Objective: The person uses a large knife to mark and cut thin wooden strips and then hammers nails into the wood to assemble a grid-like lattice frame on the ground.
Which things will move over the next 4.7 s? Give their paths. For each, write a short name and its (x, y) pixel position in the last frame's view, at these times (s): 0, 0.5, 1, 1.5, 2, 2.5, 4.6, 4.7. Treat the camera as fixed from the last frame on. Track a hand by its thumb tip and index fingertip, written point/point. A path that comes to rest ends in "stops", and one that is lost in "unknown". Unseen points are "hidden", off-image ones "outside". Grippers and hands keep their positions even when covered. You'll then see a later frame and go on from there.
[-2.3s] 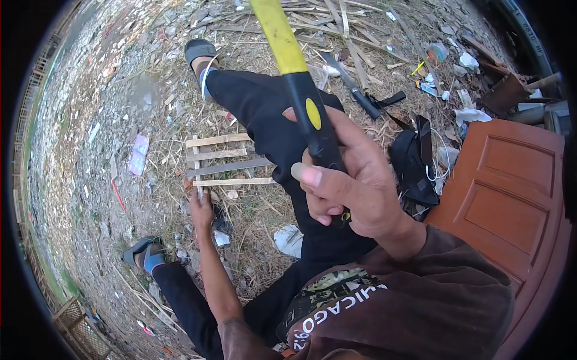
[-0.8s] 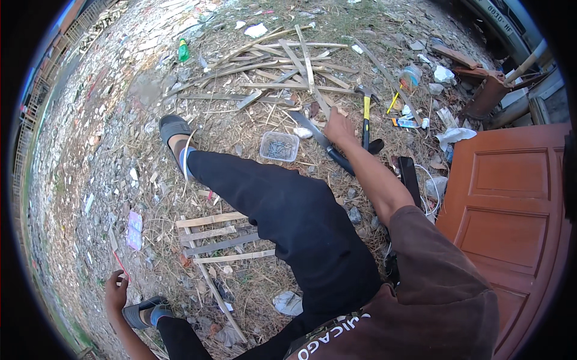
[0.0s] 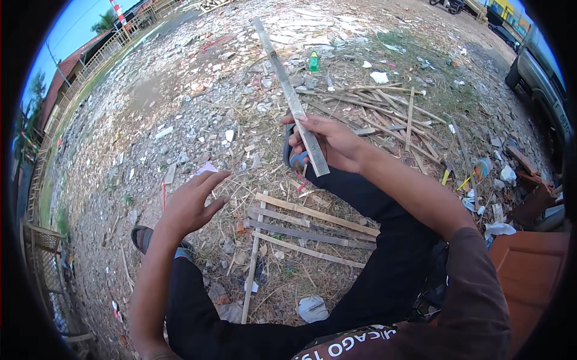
large knife with black handle: (413, 184) (413, 184) (413, 184) (405, 181) (322, 122) (157, 268) (201, 241) (198, 243)
thin wooden strip: (290, 94) (207, 157) (175, 182) (133, 196) (150, 233) (149, 256) stops
left hand: (227, 203)/(226, 176) (165, 204)/(159, 187) (108, 174)/(106, 166) (59, 179)/(60, 171) (85, 211)/(86, 198) (86, 261)/(81, 250) stops
right hand: (302, 117)/(284, 121) (180, 181)/(181, 201) (395, 141)/(395, 135) (403, 200)/(404, 192) (351, 110)/(344, 96) (180, 286)/(182, 272) (218, 251)/(224, 244) (217, 252)/(223, 245)

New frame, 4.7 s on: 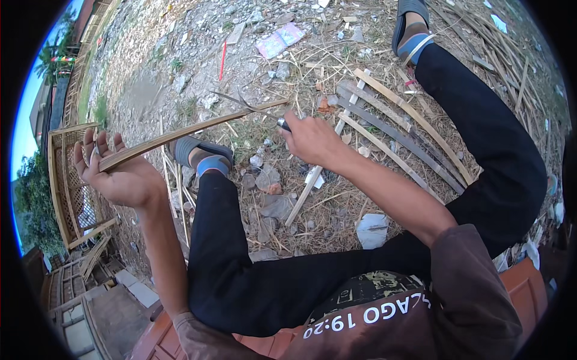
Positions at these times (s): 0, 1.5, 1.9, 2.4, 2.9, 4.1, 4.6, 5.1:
large knife with black handle: (263, 113) (274, 104) (285, 105) (290, 106) (298, 109) (307, 117) (220, 140) (260, 114)
thin wooden strip: (192, 129) (197, 126) (198, 125) (197, 125) (197, 123) (197, 128) (202, 135) (204, 132)
left hand: (91, 157)/(83, 140) (92, 154)/(86, 138) (91, 156)/(88, 137) (90, 154)/(90, 135) (92, 154)/(94, 132) (94, 155)/(96, 128) (98, 175)/(94, 131) (99, 170)/(95, 123)
right hand: (286, 129)/(296, 122) (282, 122)/(292, 121) (298, 127)/(304, 122) (302, 126)/(307, 119) (305, 128)/(314, 123) (313, 136)/(321, 131) (250, 160)/(255, 140) (268, 141)/(276, 128)

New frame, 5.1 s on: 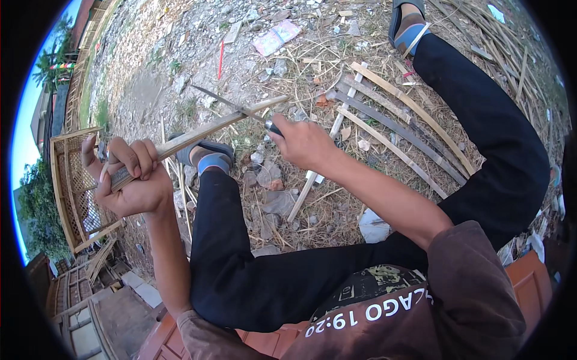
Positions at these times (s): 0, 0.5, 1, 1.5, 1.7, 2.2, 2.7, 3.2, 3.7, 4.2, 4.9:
large knife with black handle: (250, 114) (299, 113) (243, 125) (227, 127) (232, 126) (231, 121) (258, 119) (245, 129) (303, 110) (256, 114) (190, 145)
left hand: (99, 177)/(93, 133) (96, 179)/(92, 133) (96, 191)/(96, 145) (99, 188)/(100, 141) (97, 184)/(101, 138) (93, 195)/(103, 151) (90, 190)/(103, 144) (88, 166)/(103, 139) (93, 170)/(110, 147) (87, 162)/(108, 144) (68, 183)/(112, 146)
right hand: (260, 140)/(268, 127) (308, 130)/(317, 125) (263, 149)/(272, 138) (256, 148)/(265, 135) (275, 143)/(284, 132) (269, 142)/(277, 132) (281, 145)/(290, 138) (260, 149)/(272, 141) (301, 127)/(311, 124) (272, 139)/(284, 131) (243, 158)/(253, 143)

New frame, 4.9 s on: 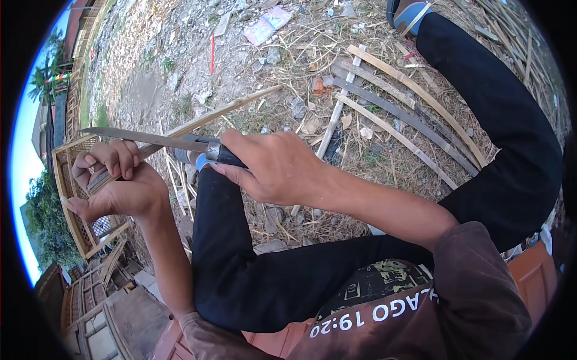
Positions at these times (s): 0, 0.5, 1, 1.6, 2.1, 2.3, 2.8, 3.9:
large knife with black handle: (180, 144) (219, 116) (201, 130) (237, 107) (195, 133) (252, 96) (236, 109) (302, 96)
thin wooden strip: (187, 128) (187, 126) (191, 128) (190, 131) (191, 130) (192, 131) (197, 126) (201, 121)
left hand: (57, 204)/(98, 156) (61, 192)/(96, 156) (90, 185)/(83, 153) (95, 197)/(81, 158) (94, 192)/(84, 153) (96, 193)/(86, 152) (97, 192)/(89, 153) (100, 191)/(91, 157)
right hand: (238, 153)/(249, 136) (265, 132)/(276, 123) (243, 143)/(255, 130) (255, 135)/(270, 125) (247, 136)/(262, 125) (268, 120)/(281, 111) (281, 122)/(291, 114) (309, 114)/(320, 109)

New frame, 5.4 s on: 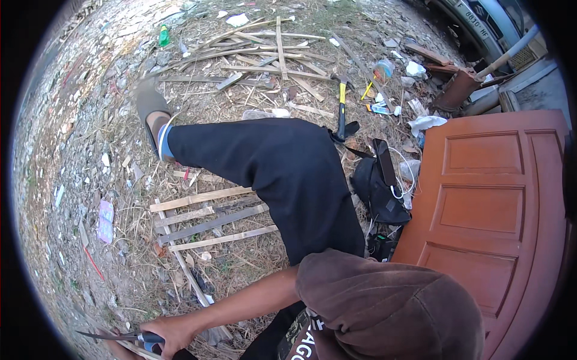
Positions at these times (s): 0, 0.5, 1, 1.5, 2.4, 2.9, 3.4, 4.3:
large knife with black handle: (126, 337) (116, 304) (123, 283) (116, 267) (126, 343) (130, 300) (132, 293) (144, 298)
thin wooden strip: (138, 349) (155, 323) (138, 331) (110, 342) (114, 341) (113, 337) (113, 334) (117, 344)
left hand: (98, 328)/(102, 320) (105, 311)/(101, 304) (193, 352)/(182, 340) unknown
right hand: outside/(146, 339) (150, 336)/(136, 309) (141, 309)/(144, 297) (133, 287)/(141, 285) (153, 341)/(153, 326) (150, 308)/(155, 298) (153, 309)/(154, 297) (169, 302)/(168, 290)

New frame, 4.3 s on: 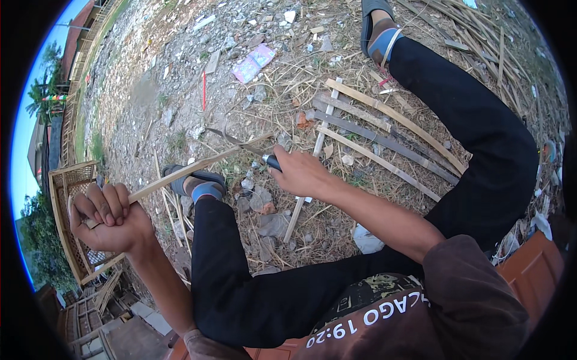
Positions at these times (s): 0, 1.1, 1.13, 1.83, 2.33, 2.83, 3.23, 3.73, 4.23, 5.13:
large knife with black handle: (251, 148) (222, 161) (211, 167) (254, 153) (283, 149) (286, 152) (285, 151) (271, 151) stops
right hand: (274, 170)/(282, 160) (257, 183)/(267, 174) (259, 184)/(270, 175) (290, 170)/(300, 165) (300, 167)/(311, 166) (294, 177)/(304, 172) (302, 169)/(311, 177) (288, 171)/(297, 171) (292, 162)/(299, 161) (290, 165)/(296, 163)

